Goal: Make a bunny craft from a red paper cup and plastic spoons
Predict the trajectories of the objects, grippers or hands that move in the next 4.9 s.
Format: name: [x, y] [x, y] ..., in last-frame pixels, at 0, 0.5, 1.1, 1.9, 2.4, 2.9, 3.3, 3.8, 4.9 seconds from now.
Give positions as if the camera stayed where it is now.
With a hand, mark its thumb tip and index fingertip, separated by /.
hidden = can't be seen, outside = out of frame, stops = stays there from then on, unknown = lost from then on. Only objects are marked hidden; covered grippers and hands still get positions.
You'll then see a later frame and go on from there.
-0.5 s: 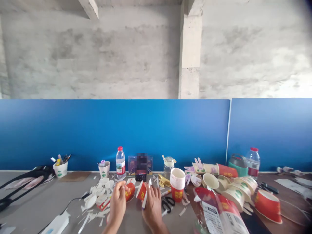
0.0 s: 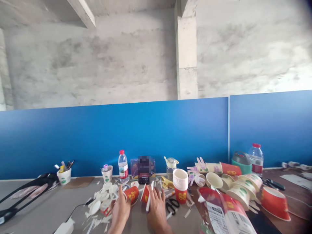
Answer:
red paper cup with trimmed rim: [145, 194] [139, 199] [138, 203] [135, 199] [129, 197] [130, 196] [131, 197] [131, 195] [142, 200]
red paper cup: [131, 194] [132, 196] [135, 204] [127, 200] [123, 199] [123, 200] [124, 200] [124, 199] [137, 203]
white marker with purple tip: [150, 197] [144, 202] [143, 208] [147, 203] [155, 200] [152, 203] [156, 202] [150, 206] hidden
small red paper cutout: hidden hidden hidden hidden [146, 194] [146, 194] [146, 194] [148, 197] [152, 213]
left hand: [125, 196]/[121, 185] [127, 195]/[126, 188] [136, 202]/[134, 192] [127, 198]/[125, 191] [123, 198]/[121, 191] [122, 198]/[119, 192] [125, 199]/[121, 191] [125, 199]/[123, 190] [135, 206]/[137, 196]
right hand: [153, 204]/[146, 185] [145, 215]/[139, 191] [144, 221]/[136, 197] [148, 213]/[144, 189] [157, 211]/[153, 191] [153, 212]/[148, 192] [159, 209]/[154, 192] [153, 211]/[146, 198] [154, 210]/[147, 205]

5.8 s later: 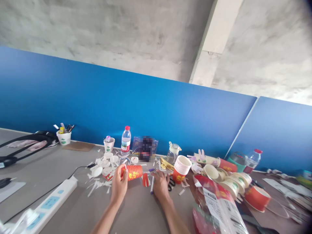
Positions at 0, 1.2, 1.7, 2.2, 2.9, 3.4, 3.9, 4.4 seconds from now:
red paper cup with trimmed rim: [134, 172] [137, 178] stops
red paper cup: [125, 172] [128, 178] [127, 177] stops
white marker with purple tip: [152, 185] [155, 166] [158, 163] [158, 161] [140, 174] [142, 172] [146, 171] [148, 169]
purple marker cap: [152, 170] [152, 170] [152, 170] [144, 169] [130, 166] [136, 168] [142, 168] [143, 167]
left hand: [126, 168]/[125, 165] [124, 167]/[120, 160] [146, 163]/[147, 163] unknown
right hand: [159, 181]/[150, 174] [158, 174]/[155, 167] [161, 171]/[157, 166] [160, 169]/[157, 163] [147, 178]/[141, 171] [150, 176]/[143, 171] [153, 176]/[147, 170] [156, 175]/[150, 169]

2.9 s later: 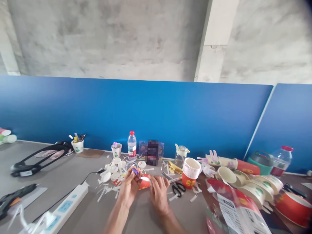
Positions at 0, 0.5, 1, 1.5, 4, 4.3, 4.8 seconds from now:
red paper cup with trimmed rim: [144, 183] [144, 183] [144, 183] [144, 183] [149, 178] [151, 176] [151, 175]
red paper cup: [132, 180] [132, 180] [132, 180] [132, 180] [144, 175] [146, 173] [147, 172]
white marker with purple tip: [145, 179] [146, 176] [152, 176] [154, 174] [163, 175] stops
purple marker cap: [135, 171] [140, 173] [147, 173] [149, 171] [161, 172] stops
left hand: [136, 170]/[134, 167] [140, 172]/[140, 169] [144, 178]/[147, 170] [144, 181]/[145, 168] unknown
right hand: [153, 183]/[147, 176] [156, 181]/[149, 176] [159, 180]/[153, 174] [163, 180]/[156, 173] [157, 187]/[150, 172] [158, 184]/[153, 170] [158, 182]/[154, 170]

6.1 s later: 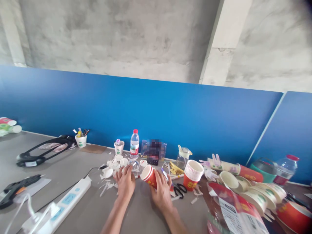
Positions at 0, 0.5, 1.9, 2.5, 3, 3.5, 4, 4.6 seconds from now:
red paper cup with trimmed rim: [150, 176] [149, 180] [150, 196] [150, 196] [150, 196] [150, 196] [150, 196] [148, 188]
red paper cup: [146, 173] [144, 177] hidden hidden hidden hidden hidden [143, 185]
white ring-shaped strip: [135, 169] [134, 168] [153, 181] [139, 178] [146, 178] [148, 180] [146, 175] [134, 176]
left hand: [132, 174]/[134, 167] [134, 177]/[136, 172] [146, 182]/[144, 190] [133, 171]/[133, 177] [136, 175]/[137, 176] [141, 176]/[145, 178] [143, 180]/[145, 171] [135, 185]/[142, 178]
right hand: [155, 183]/[153, 170] [150, 186]/[148, 172] [161, 180]/[157, 172] [159, 182]/[154, 183] [155, 182]/[152, 179] [158, 176]/[155, 174] [159, 178]/[156, 172] [148, 192]/[146, 177]

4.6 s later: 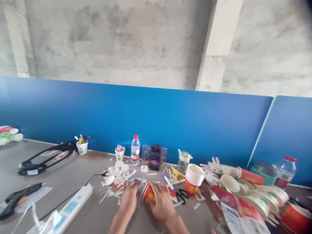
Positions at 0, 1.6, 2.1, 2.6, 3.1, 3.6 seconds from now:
small water bottle with red cap: [135, 151] hidden hidden hidden [137, 154] [150, 156]
right hand: [150, 199]/[147, 183] [155, 183]/[152, 176] stops

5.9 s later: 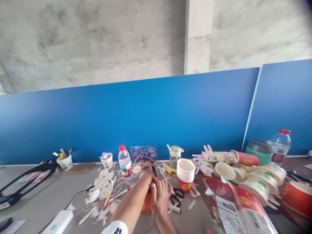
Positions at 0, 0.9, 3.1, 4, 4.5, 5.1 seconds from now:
white ring-shaped strip: [122, 191] hidden [133, 192] [140, 189] [139, 189] [135, 193]
black smartphone: [152, 171] [144, 156] [142, 159] stops
left hand: [157, 166]/[155, 163] [149, 156]/[135, 147] unknown
right hand: [154, 184]/[150, 179] [152, 183]/[149, 178] [145, 195]/[143, 182] [136, 205]/[132, 208] [140, 198]/[134, 202] [140, 197]/[134, 202]

